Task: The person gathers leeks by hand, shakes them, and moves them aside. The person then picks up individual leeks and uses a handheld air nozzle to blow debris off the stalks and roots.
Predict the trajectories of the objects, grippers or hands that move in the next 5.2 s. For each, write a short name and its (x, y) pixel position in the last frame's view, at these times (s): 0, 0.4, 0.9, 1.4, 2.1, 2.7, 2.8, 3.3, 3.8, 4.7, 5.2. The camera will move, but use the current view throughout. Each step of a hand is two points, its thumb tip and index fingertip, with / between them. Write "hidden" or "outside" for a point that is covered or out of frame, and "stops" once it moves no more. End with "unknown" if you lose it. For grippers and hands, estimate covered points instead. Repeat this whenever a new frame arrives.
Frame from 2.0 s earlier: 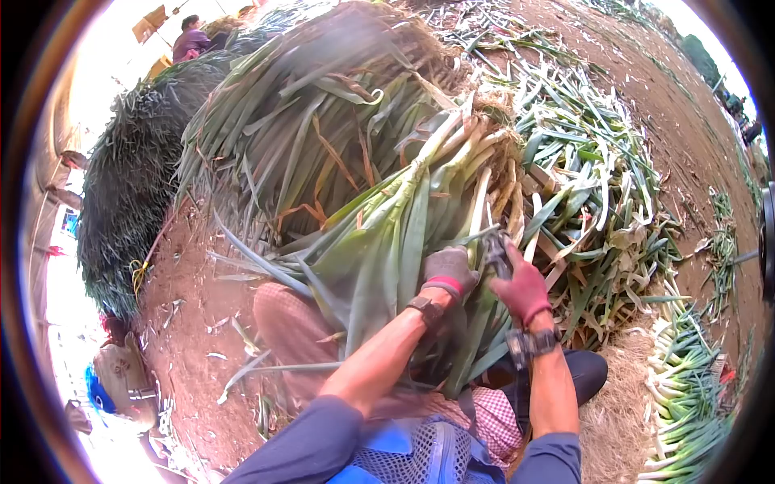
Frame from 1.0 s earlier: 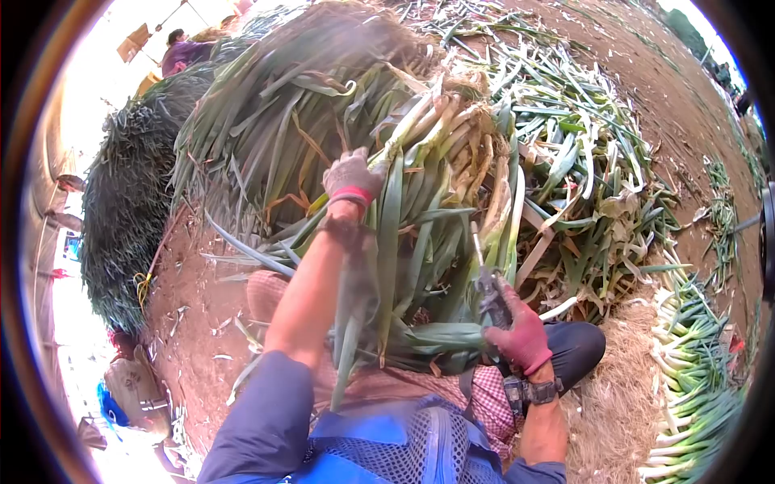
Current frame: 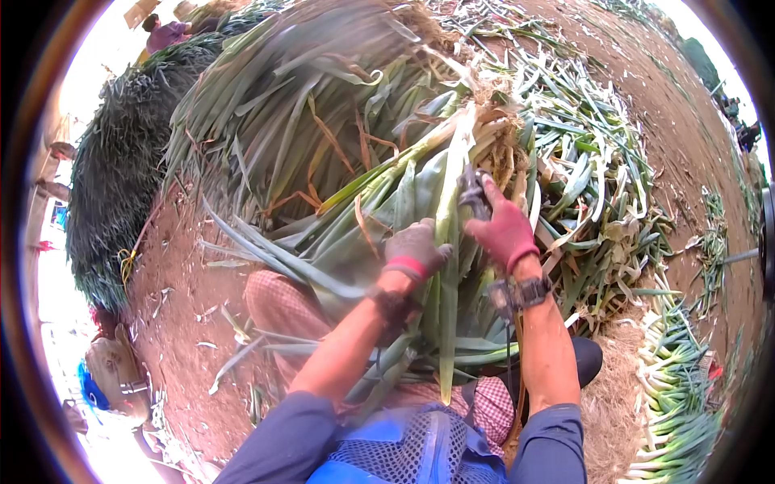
handheld air nozzle: (473, 194) (479, 198) (478, 310) (481, 243) (483, 300) (504, 282) (499, 288) (488, 254) (499, 224) (544, 291) (485, 275)
long white-stalked leek: (451, 188) (452, 192) (454, 200) (471, 223) (539, 267) (539, 267) (539, 267) (539, 267) (539, 267) hidden hidden
leek with a bent leaf: hidden hidden hidden (401, 165) (415, 151) (498, 171) (487, 193) (465, 203) (473, 197) (525, 313) (541, 295)
thick leek: hidden hidden hidden hidden hidden hidden hidden hidden hidden (465, 156) (458, 180)
left hand: (449, 245)/(429, 229) (449, 247)/(428, 231) (452, 253)/(432, 217) (469, 293)/(459, 259) (388, 173)/(380, 167) (462, 192)/(455, 194) (454, 212)/(448, 210) (446, 218)/(443, 215) (454, 217)/(448, 217) (503, 306)/(501, 301) (438, 213)/(433, 199)
right hand: (473, 222)/(491, 178) (475, 226)/(497, 184) (480, 346)/(494, 290) (481, 273)/(497, 224) (482, 336)/(500, 284) (492, 315)/(516, 263) (489, 322)/(512, 273) (481, 285)/(503, 244) (493, 244)/(513, 211) (530, 317)/(556, 274) (479, 312)/(499, 260)

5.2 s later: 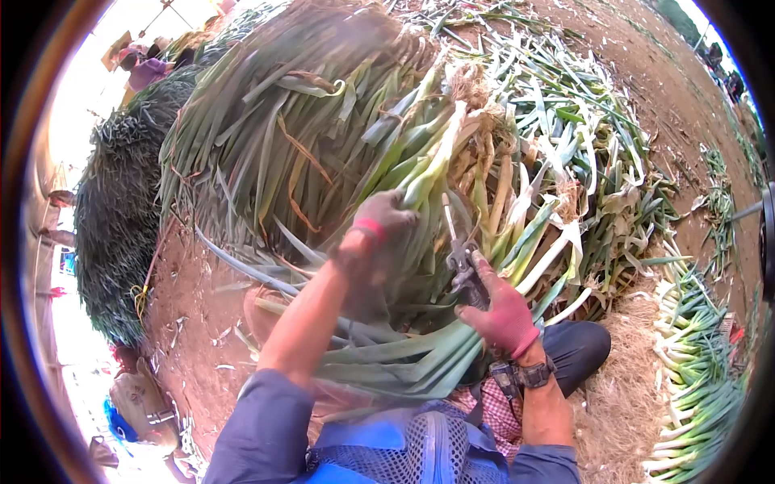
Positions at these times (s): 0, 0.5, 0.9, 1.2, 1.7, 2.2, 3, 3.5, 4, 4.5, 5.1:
handheld air nozzle: (465, 269) (454, 211) (461, 173) (466, 245) (529, 270) (470, 271) (473, 178) (477, 222) (529, 283) (507, 274) (454, 256)
thick leek: (430, 175) (424, 178) (425, 175) (425, 185) (533, 301) hidden hidden hidden hidden hidden hidden
thick leek: hidden hidden hidden hidden (438, 162) (430, 174) (434, 178) (438, 191) (480, 206) (510, 235) hidden
long white-stalked leek: hidden hidden hidden hidden hidden hidden hidden hidden (450, 186) (450, 186) (432, 182)
left hand: (415, 211)/(410, 197) (407, 201)/(399, 205) (407, 200)/(398, 202) (409, 205)/(402, 207) (513, 320)/(503, 309) (421, 211)/(409, 196) (414, 193)/(402, 188) (418, 204)/(405, 200) (479, 236)/(456, 224) (471, 265)/(468, 254) (407, 196)/(396, 200)
right hand: (463, 308)/(479, 251) (453, 239)/(470, 195) (458, 191)/(478, 155) (465, 278)/(479, 228) (519, 292)/(543, 249) (468, 306)/(487, 253) (467, 197)/(489, 164) (469, 246)/(490, 200) (515, 314)/(540, 266) (499, 305)/(521, 253) (444, 289)/(464, 238)

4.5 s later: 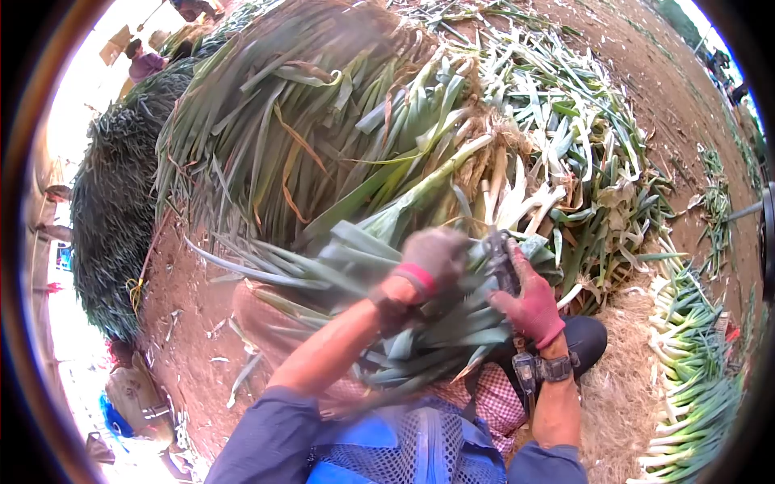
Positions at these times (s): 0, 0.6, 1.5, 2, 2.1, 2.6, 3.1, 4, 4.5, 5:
handheld air nozzle: (500, 260) (447, 242) (480, 234) (537, 285) (521, 285) (468, 269) (456, 223) (478, 260) (463, 268) (497, 276)
long white-stalked leek: (442, 173) (426, 170) (431, 176) (503, 258) (510, 262) (514, 236) stops
leek with loose skin: hidden hidden hidden hidden (429, 203) (424, 203) (430, 194) (443, 188) (445, 164) hidden
loose green leek leaf: hidden hidden hidden hidden hidden hidden hidden hidden (486, 220) (521, 154)
left hand: (464, 252)/(462, 241) (401, 183)/(390, 188) (411, 211)/(401, 199) (479, 281)/(473, 272) (493, 295)/(486, 286) (413, 215)/(408, 207) (421, 214)/(407, 206) (423, 201)/(417, 198) (439, 176)/(434, 181) (511, 114)/(519, 122)
right hand: (493, 291)/(514, 240) (437, 274)/(457, 224) (472, 256)/(491, 215) (529, 309)/(552, 263) (518, 319)/(534, 266) (466, 298)/(481, 241) (450, 241)/(470, 204) (472, 288)/(492, 241) (460, 298)/(475, 244) (489, 306)/(515, 255)

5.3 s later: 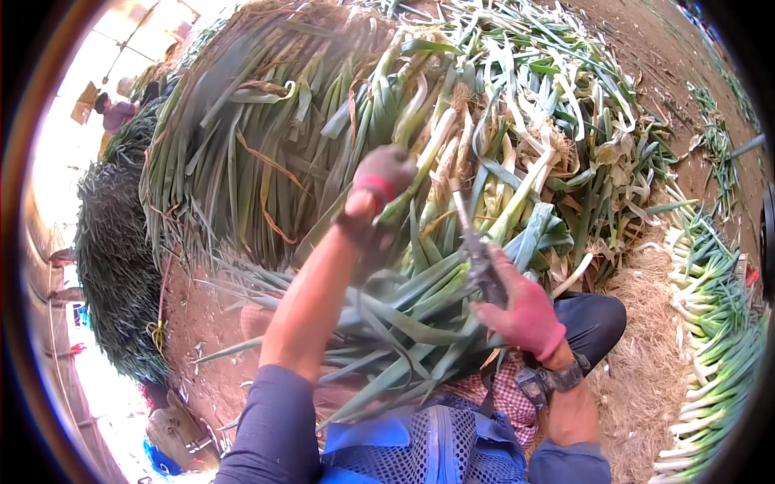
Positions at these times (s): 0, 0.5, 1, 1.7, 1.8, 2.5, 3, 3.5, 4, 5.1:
handheld air nozzle: (482, 266) (460, 180) (487, 261) (467, 242) (471, 213) (484, 231) (535, 255) (491, 271) (464, 248) (477, 160)
large leafy leek: (406, 194) (412, 191) (426, 175) (432, 168) (431, 168) (469, 199) (503, 249) (480, 273) (490, 243) (490, 243)
tan-stalked leek: hidden hidden hidden hidden hidden hidden hidden (430, 220) (424, 213) (434, 195)
left hand: (414, 160)/(411, 156) (404, 222)/(392, 203) (416, 200)/(406, 191) (422, 193)/(414, 188) (421, 193)/(412, 188) (454, 224)/(443, 213) (474, 256)/(467, 249) (460, 277)/(459, 272) (414, 225)/(412, 223) (440, 220)/(420, 212)
right hand: (482, 295)/(500, 233) (456, 202)/(474, 163) (484, 298)/(500, 234) (469, 281)/(483, 219) (470, 244)/(486, 191) (485, 261)/(498, 204) (526, 282)/(545, 230) (492, 308)/(502, 246) (473, 281)/(479, 224) (478, 182)/(488, 143)

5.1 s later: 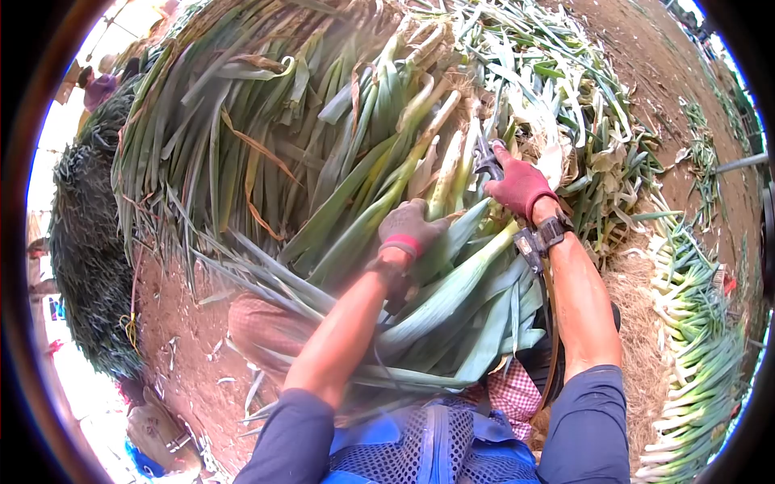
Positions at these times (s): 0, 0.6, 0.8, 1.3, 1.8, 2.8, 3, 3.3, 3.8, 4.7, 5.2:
handheld air nozzle: (488, 161) (509, 246) (531, 268) (554, 283) (501, 259) (521, 258) (520, 264) (526, 260) (508, 219) (531, 196) (515, 238)
tan-stalked leek: (441, 194) (456, 211) (475, 226) (534, 200) hidden hidden hidden hidden hidden hidden hidden
green leafy leek: hidden hidden (472, 189) (487, 179) (467, 219) (476, 166) (494, 151) (518, 139) (497, 122) (507, 106) hidden
left hand: (446, 220)/(423, 211) (450, 236)/(429, 232) (468, 248)/(444, 246) (491, 192)/(474, 180) (488, 264)/(477, 254) (478, 184)/(469, 187) (496, 158)/(496, 162) (528, 104)/(526, 113) (497, 83)/(508, 95) (497, 58)/(503, 71) (465, 165)/(457, 159)
right hand: (489, 184)/(500, 144) (510, 273)/(520, 223) (529, 295)/(542, 242) (547, 303)/(565, 254) (509, 288)/(516, 226) (518, 288)/(532, 234) (519, 291)/(532, 236) (525, 289)/(539, 235) (514, 239)/(515, 202) (527, 226)/(540, 190) (511, 264)/(528, 216)

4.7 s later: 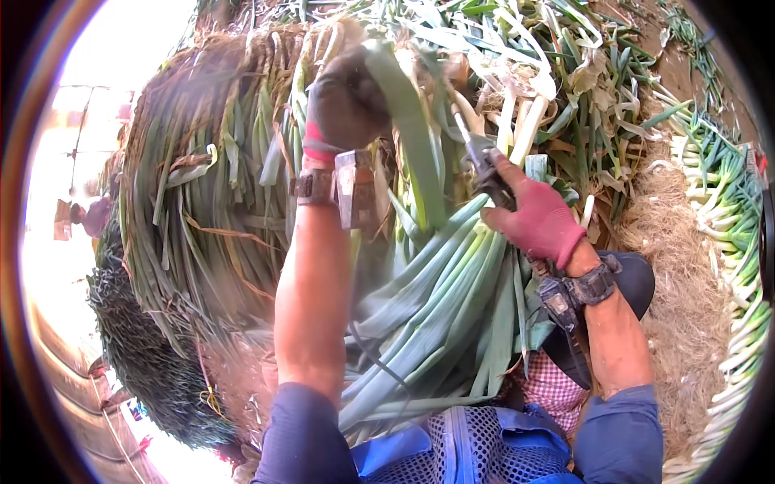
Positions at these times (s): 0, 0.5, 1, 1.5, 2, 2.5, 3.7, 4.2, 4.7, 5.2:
handheld air nozzle: (488, 173) (478, 235) (455, 187) (441, 123) (491, 206) (516, 237) (492, 179) (517, 222) (460, 244) (433, 168)
white-stalked leek: hidden (417, 153) (416, 147) (418, 155) (437, 170) (519, 184) (503, 152) hidden hidden hidden
slender leek: hidden hidden hidden hidden hidden (421, 191) (421, 177) (442, 194) (427, 192) hidden
left hand: (361, 44)/(374, 55) (414, 161)/(407, 157) (428, 171)/(410, 166) (431, 185)/(415, 189) (444, 208)/(425, 215) (511, 255)/(494, 263) (451, 202)/(428, 195) (464, 220)/(451, 222) (396, 212)/(395, 205) (404, 197)/(399, 193)
right hand: (491, 213)/(500, 158) (481, 268)/(489, 201) (463, 221)/(467, 163) (446, 143)/(451, 98) (500, 238)/(498, 172) (523, 276)/(525, 204) (494, 210)/(497, 152) (511, 261)/(517, 190) (468, 284)/(466, 214) (438, 192)/(442, 141)

